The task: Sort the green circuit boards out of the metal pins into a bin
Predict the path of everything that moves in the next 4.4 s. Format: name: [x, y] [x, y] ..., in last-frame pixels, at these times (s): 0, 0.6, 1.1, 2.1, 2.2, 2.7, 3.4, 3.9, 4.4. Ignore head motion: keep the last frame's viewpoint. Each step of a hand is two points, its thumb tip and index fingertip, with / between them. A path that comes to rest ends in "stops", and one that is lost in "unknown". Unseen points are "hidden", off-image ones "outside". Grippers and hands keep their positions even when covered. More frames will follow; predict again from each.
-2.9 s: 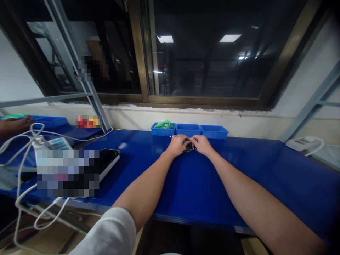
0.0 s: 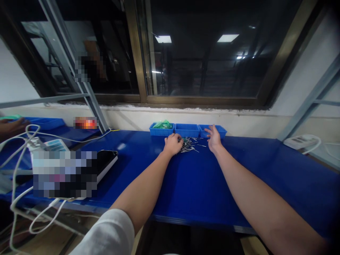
left hand: [182, 139]/[181, 139] [190, 149]/[181, 138] [190, 148]/[182, 138] [188, 140]/[189, 141] [187, 140]/[189, 142] [186, 138]/[185, 143] [183, 135]/[183, 138] [182, 137]/[181, 135] [192, 151]/[186, 140]

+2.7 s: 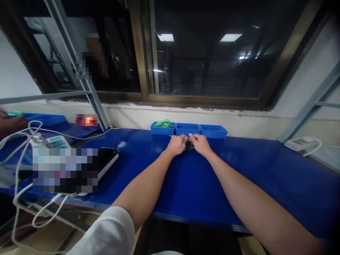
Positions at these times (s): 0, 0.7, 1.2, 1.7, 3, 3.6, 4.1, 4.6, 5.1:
small metal pin: [188, 137] [197, 139] hidden hidden hidden hidden hidden hidden hidden
small metal pin: hidden hidden hidden hidden [191, 140] [189, 139] [191, 138] [194, 131] hidden
left hand: [187, 138]/[186, 142] [184, 134]/[183, 137] [183, 137]/[182, 135] [193, 150]/[187, 139] [191, 145]/[188, 137] [188, 139]/[188, 139] [190, 138]/[189, 139] [182, 133]/[182, 135] [182, 137]/[181, 136]
right hand: [190, 135]/[192, 142] [203, 128]/[201, 137] [206, 131]/[210, 125] [194, 141]/[193, 142] [192, 138]/[192, 141] [190, 139]/[189, 141] [193, 137]/[192, 138] [202, 128]/[195, 132] [198, 130]/[195, 126]

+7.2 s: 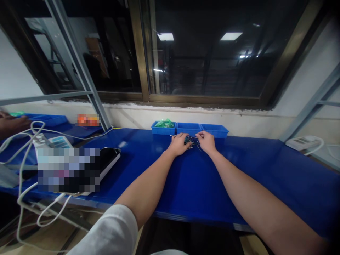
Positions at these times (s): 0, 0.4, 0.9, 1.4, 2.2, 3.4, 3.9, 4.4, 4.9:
left hand: [191, 143]/[189, 136] [190, 141]/[191, 141] [187, 137]/[186, 141] [189, 137]/[188, 141] [187, 139]/[185, 136] [190, 144]/[185, 139] [190, 142]/[188, 136] [188, 138]/[190, 137] [185, 138]/[189, 134]
right hand: [196, 134]/[196, 136] [192, 134]/[193, 136] [190, 138]/[191, 138] [197, 133]/[196, 136] [205, 136]/[207, 126] [192, 139]/[191, 139] [193, 135]/[192, 138] [191, 134]/[192, 142] [190, 137]/[191, 139]

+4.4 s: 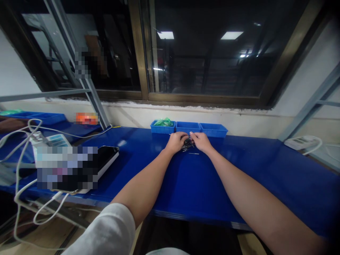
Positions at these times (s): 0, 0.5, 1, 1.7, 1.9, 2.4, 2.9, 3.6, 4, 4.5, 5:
small metal pin: [189, 135] [189, 135] [200, 125] hidden hidden hidden hidden hidden hidden hidden hidden
small metal pin: hidden hidden hidden [191, 141] [191, 140] [190, 136] [189, 136] [203, 126] hidden hidden hidden
left hand: [188, 137]/[189, 136] [184, 137]/[188, 134] [185, 135]/[183, 128] [187, 142]/[184, 137] [187, 142]/[185, 138] [188, 139]/[188, 139] [185, 137]/[185, 141] [184, 140]/[186, 140] [185, 141]/[184, 141] [184, 141]/[185, 141] [187, 141]/[186, 138]
right hand: [191, 133]/[191, 141] [189, 136]/[190, 138] [204, 128]/[203, 127] [192, 142]/[191, 141] [193, 141]/[191, 142] [193, 132]/[194, 140] [190, 136]/[191, 136] [207, 126]/[206, 126] [200, 131]/[201, 129] [190, 143]/[191, 143] [192, 137]/[195, 137]

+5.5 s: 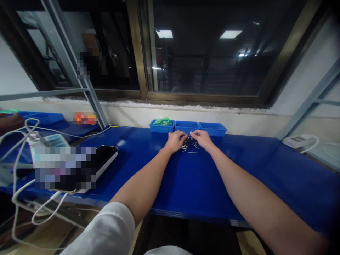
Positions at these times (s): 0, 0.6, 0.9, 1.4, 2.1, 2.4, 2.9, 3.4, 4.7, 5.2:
small metal pin: hidden hidden hidden hidden hidden hidden [193, 141] [191, 138] [187, 136] [192, 135]
right hand: [190, 133]/[192, 138] [189, 133]/[191, 138] [192, 132]/[192, 136] [199, 127]/[198, 134] unknown

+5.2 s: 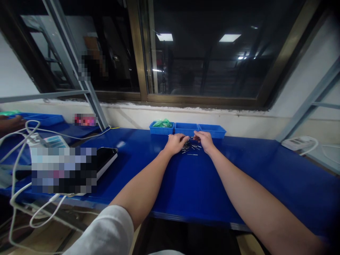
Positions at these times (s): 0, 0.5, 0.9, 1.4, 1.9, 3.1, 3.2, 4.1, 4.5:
small metal pin: hidden hidden hidden hidden hidden [189, 138] [188, 137] [191, 138] [199, 133]
left hand: [188, 138]/[187, 140] [180, 136]/[179, 134] [183, 140]/[180, 135] [187, 143]/[182, 138] [188, 143]/[183, 138] [188, 141]/[189, 139] [187, 140]/[189, 140] [189, 139]/[187, 134] [183, 136]/[181, 133]

